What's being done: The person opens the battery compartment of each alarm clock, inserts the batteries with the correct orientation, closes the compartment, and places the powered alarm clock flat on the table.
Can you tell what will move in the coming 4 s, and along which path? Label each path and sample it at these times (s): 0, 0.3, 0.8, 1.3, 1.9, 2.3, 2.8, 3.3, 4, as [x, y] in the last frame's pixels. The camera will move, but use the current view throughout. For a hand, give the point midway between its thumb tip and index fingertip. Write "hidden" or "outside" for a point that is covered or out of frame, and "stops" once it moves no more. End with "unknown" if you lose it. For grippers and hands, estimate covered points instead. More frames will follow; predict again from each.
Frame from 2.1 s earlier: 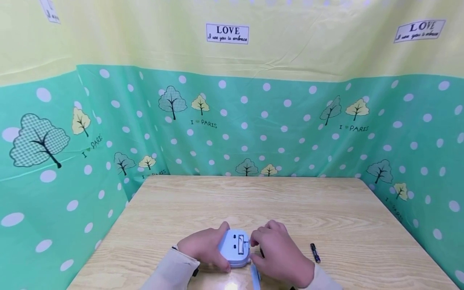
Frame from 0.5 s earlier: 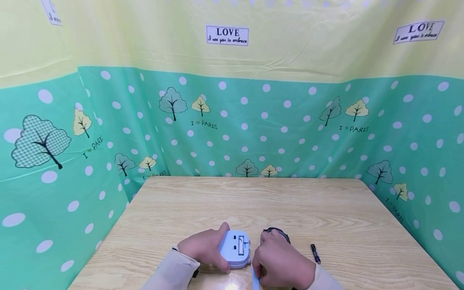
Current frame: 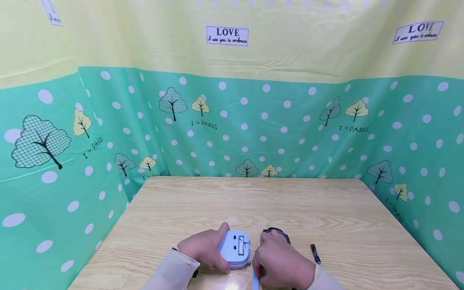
light blue battery cover: [255, 280] [255, 280] [256, 277] [258, 271] [256, 266] [253, 260] [249, 254] [246, 247] [243, 246]
right hand: [257, 285] [258, 285] [257, 282] [260, 275] [258, 270] [253, 265] [251, 258] [247, 252] [244, 250]

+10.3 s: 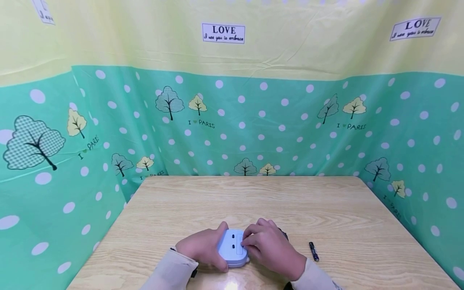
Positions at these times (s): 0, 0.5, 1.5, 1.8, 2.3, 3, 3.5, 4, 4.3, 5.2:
light blue square alarm clock: [233, 248] [232, 247] [234, 246] [237, 245] [237, 241] [232, 232] [225, 230] [224, 229] [223, 228] [227, 227]
left hand: [225, 256] [223, 256] [227, 250] [228, 248] [228, 244] [224, 234] [221, 230] [221, 230] stops
right hand: [241, 249] [242, 247] [256, 230] [258, 227] [259, 226] [260, 227] [260, 226] [260, 226] [260, 226] [263, 223]

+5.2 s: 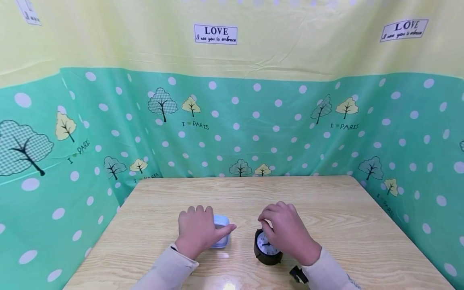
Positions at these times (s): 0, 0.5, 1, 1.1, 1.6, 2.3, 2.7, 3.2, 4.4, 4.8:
left hand: [217, 229] [233, 226] [254, 237] [258, 239] [267, 246] [273, 246] [274, 245] [274, 245] [270, 243] [269, 243]
right hand: [258, 224] [260, 222] [263, 219] stops

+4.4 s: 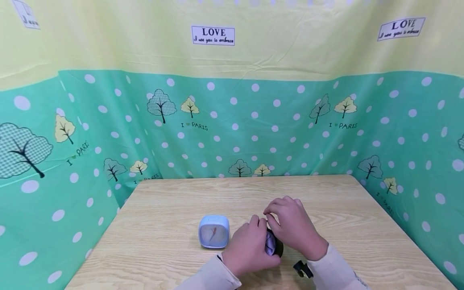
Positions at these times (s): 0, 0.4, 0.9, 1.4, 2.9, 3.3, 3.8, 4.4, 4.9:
black round twin-bell alarm clock: [272, 244] [271, 244] [269, 245] [267, 247] [260, 248] [259, 250] [261, 253] [264, 251] [264, 251]
left hand: [270, 243] [268, 243] [267, 244] [262, 250] [259, 247] [256, 250] [258, 250] [256, 250] [256, 256]
right hand: [264, 217] [264, 217] [264, 217] [264, 217] [269, 226] [265, 248] [262, 252] [268, 256] [271, 257]

